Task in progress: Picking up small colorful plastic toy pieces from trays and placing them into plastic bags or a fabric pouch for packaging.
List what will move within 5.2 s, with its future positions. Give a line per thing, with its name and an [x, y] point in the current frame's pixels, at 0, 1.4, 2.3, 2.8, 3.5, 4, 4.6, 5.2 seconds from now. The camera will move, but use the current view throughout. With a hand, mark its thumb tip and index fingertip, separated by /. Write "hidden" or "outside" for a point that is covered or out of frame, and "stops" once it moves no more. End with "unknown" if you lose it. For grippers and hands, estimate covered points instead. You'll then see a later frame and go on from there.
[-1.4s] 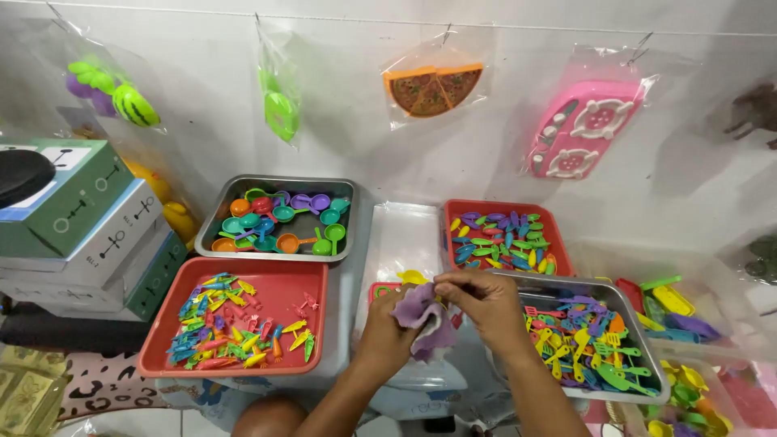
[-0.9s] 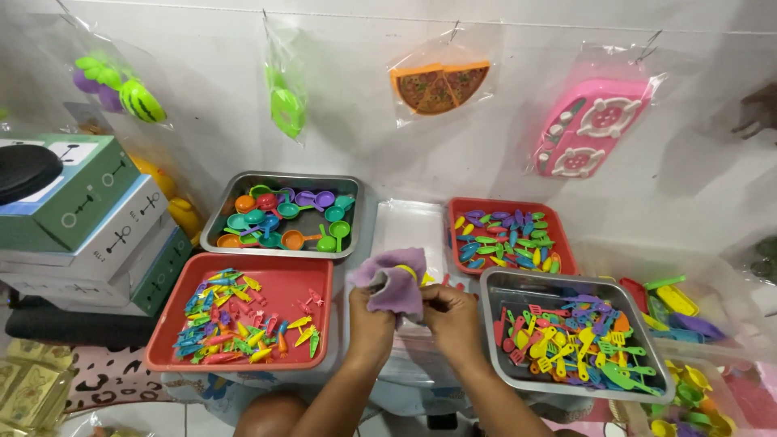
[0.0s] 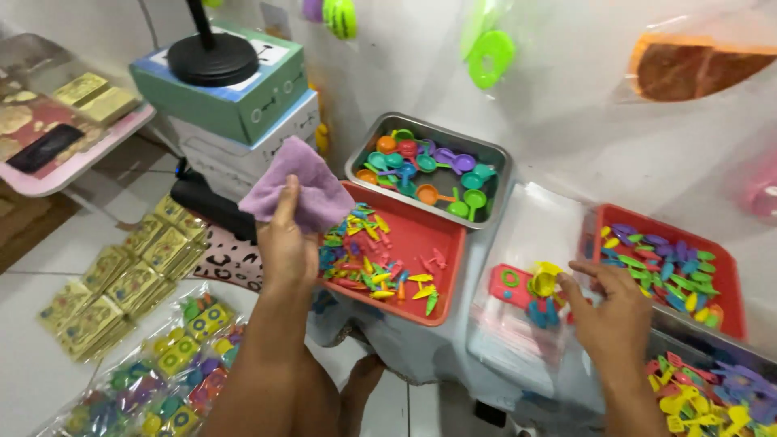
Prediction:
purple cloth: [295, 188] [543, 276] [561, 284] [547, 282] [550, 278] [538, 270] [555, 293] [553, 288]
small red toy food piece: hidden [574, 280] [583, 278] [564, 281] [593, 274] [614, 269] [576, 278] [581, 279]
left hand: [294, 174]/[289, 173] [530, 274]/[545, 260] [567, 287]/[566, 264] [556, 282]/[552, 260] [551, 274]/[560, 270] [555, 279]/[566, 270] [555, 291]/[567, 268] [552, 292]/[572, 301]
right hand: [564, 278]/[572, 263] [586, 278]/[581, 263] [588, 290]/[590, 261] [572, 288]/[569, 277] [572, 302]/[572, 278] [617, 288]/[617, 279] [590, 286]/[586, 269] [595, 285]/[593, 269]

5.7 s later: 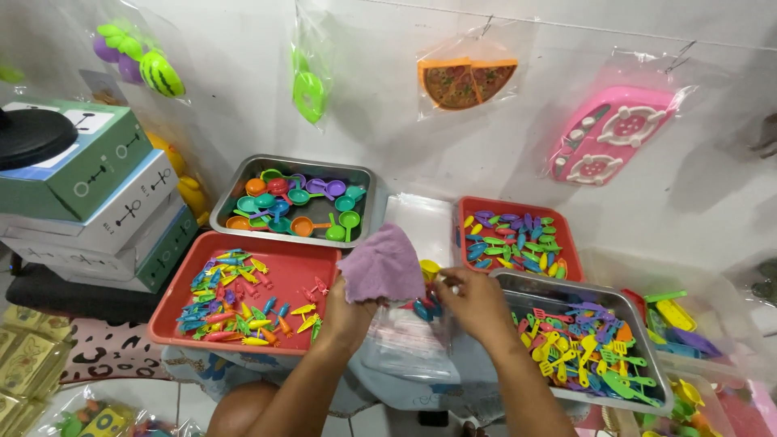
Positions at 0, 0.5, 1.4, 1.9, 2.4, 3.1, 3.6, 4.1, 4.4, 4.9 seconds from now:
purple cloth: [384, 266] [425, 304] [423, 293] [428, 322] [417, 324] [457, 303] [513, 342] [452, 328] [433, 333] [435, 320]
left hand: [360, 265]/[372, 250] [421, 284]/[427, 275] [398, 266]/[411, 269] [405, 265]/[408, 300] [419, 308]/[430, 265] [436, 308]/[428, 279] [472, 336]/[496, 346] [429, 285]/[417, 302] [434, 293]/[435, 304] [423, 277]/[432, 303]
right hand: [437, 281]/[439, 272] [437, 278]/[440, 253] [449, 291]/[448, 280] [433, 287]/[436, 280] [416, 303]/[428, 267] [485, 261]/[484, 258] [546, 260]/[531, 268] [486, 326]/[487, 330] [445, 298]/[445, 295] [440, 285]/[446, 282]

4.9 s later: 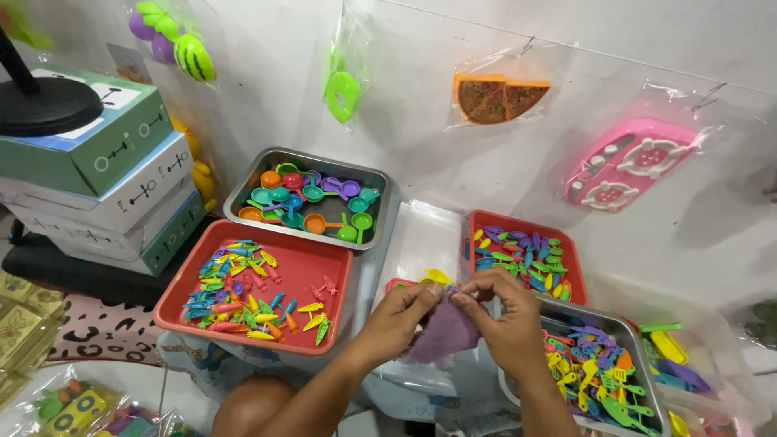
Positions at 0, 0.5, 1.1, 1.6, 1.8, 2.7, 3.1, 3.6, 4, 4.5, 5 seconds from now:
purple cloth: [444, 330] [432, 319] [450, 328] [463, 333] [465, 313] [482, 286] [425, 235] [436, 246] stops
left hand: [439, 287]/[445, 313] [428, 283]/[430, 275] [436, 290]/[437, 286] [444, 353]/[446, 335] [434, 320]/[438, 297] [394, 298]/[398, 292] [388, 339]/[394, 338] [386, 338]/[391, 344] [385, 334]/[395, 334] [385, 323]/[399, 317] [409, 312]/[413, 310]
right hand: [455, 296]/[462, 294] [456, 304]/[457, 303] [457, 317]/[469, 309] [460, 314]/[452, 307] [467, 307]/[466, 297] [487, 276]/[484, 266] [434, 285]/[437, 253] [415, 290]/[422, 274] [430, 312]/[429, 294] [425, 328]/[425, 323] [430, 311]/[428, 311]

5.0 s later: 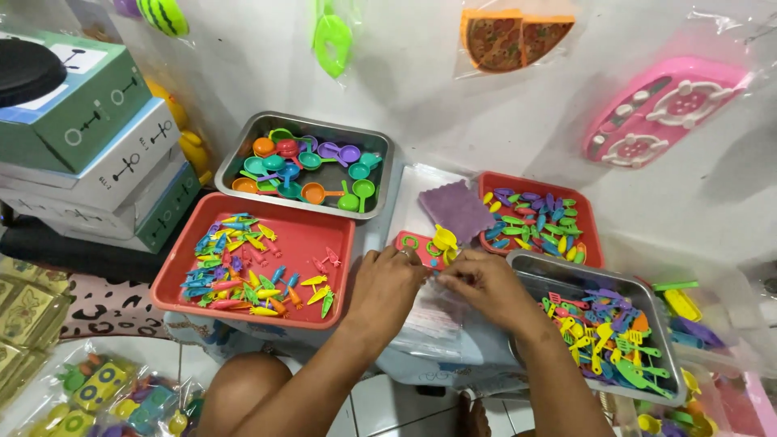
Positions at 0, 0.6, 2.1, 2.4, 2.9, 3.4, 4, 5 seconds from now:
red toy stove with green burners: [419, 249] [419, 249] [419, 249] [419, 249] [419, 249] [408, 249] [397, 250] [473, 225]
clear plastic bag: [431, 297] [432, 291] [427, 268] [428, 277] [427, 287] [418, 274] [364, 258] [384, 255]
left hand: [417, 283]/[422, 280] [423, 290]/[427, 288] [359, 223]/[426, 214] [429, 255]/[436, 249] [438, 275]/[440, 262] [421, 256]/[427, 247] [362, 244]/[370, 247] [383, 248]/[392, 245]
right hand: [439, 281]/[437, 281] [433, 278]/[429, 262] [449, 271]/[451, 272] [451, 269]/[461, 235] [455, 269]/[461, 246] [474, 256]/[509, 212] [408, 273]/[415, 257] [501, 200]/[491, 199]

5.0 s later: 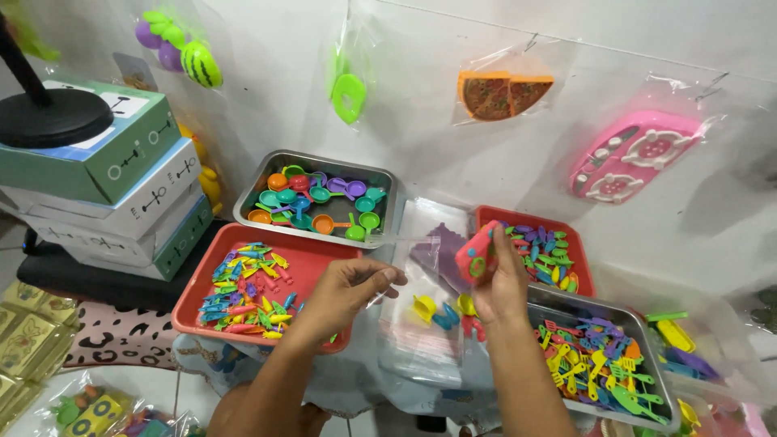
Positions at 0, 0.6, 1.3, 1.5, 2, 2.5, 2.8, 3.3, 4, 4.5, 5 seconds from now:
red toy stove with green burners: [477, 252] [519, 254] [479, 270] [469, 269] [461, 276] [469, 271] [463, 276] [466, 275] [460, 281] [453, 294] [458, 309]
clear plastic bag: [396, 279] [437, 309] [438, 324] [438, 324] [436, 321] [436, 323] [439, 325] [441, 326] [438, 328] [437, 336] [439, 337]
left hand: [396, 272]/[403, 270] [438, 297]/[447, 289] [452, 318]/[462, 312] [449, 317]/[458, 313] [437, 305]/[445, 301] [442, 301]/[452, 292] [448, 303]/[455, 302] [444, 300]/[453, 293] [444, 293]/[451, 284] [444, 294]/[454, 286] [446, 295]/[462, 289]
right hand: [502, 230]/[492, 229] [523, 275]/[536, 241] [496, 280]/[505, 253] [484, 275]/[489, 252] [474, 280]/[478, 252] [480, 273]/[485, 253] [475, 279]/[478, 259] [477, 277]/[481, 258] [472, 282]/[473, 266] [467, 290]/[464, 276] [453, 307]/[450, 284]

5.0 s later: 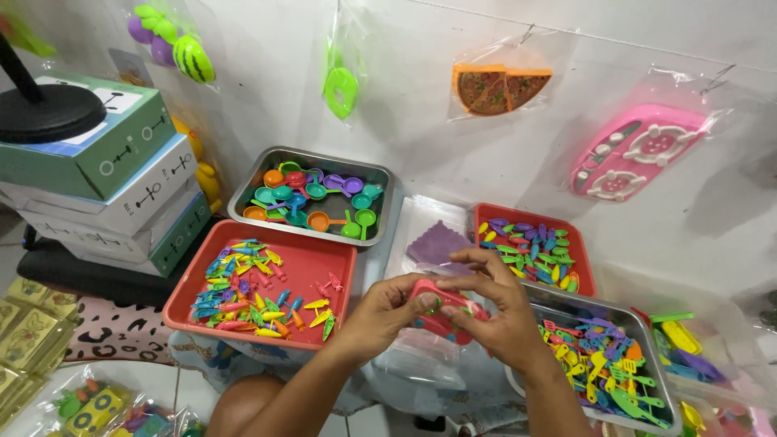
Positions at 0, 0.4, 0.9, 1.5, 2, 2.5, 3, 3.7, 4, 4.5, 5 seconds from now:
red toy stove with green burners: [446, 310] [437, 322] [429, 302] [437, 315] [432, 316] [449, 303] [441, 313] [428, 327] [421, 332] [395, 343] [393, 341]
clear plastic bag: [425, 339] [421, 339] [419, 335] [415, 345] [430, 311] [448, 304] [440, 304] [431, 297] [432, 285] [402, 283] [403, 282]
left hand: [432, 295]/[450, 289] [430, 291]/[446, 280] [419, 281]/[434, 272] [432, 286]/[442, 279] [435, 288]/[439, 277] [448, 311]/[451, 297] [439, 286]/[445, 278] [431, 275]/[436, 268] [417, 265]/[425, 261] [389, 260]/[397, 252] [387, 258]/[393, 253]
right hand: [440, 308]/[437, 284] [436, 310]/[428, 291] [456, 296]/[456, 287] [459, 305]/[460, 303] [469, 294]/[469, 289] [479, 290]/[476, 286] [465, 301]/[464, 291] [439, 312]/[436, 303] [435, 318]/[430, 305] [453, 288]/[447, 266] [424, 318]/[416, 287]

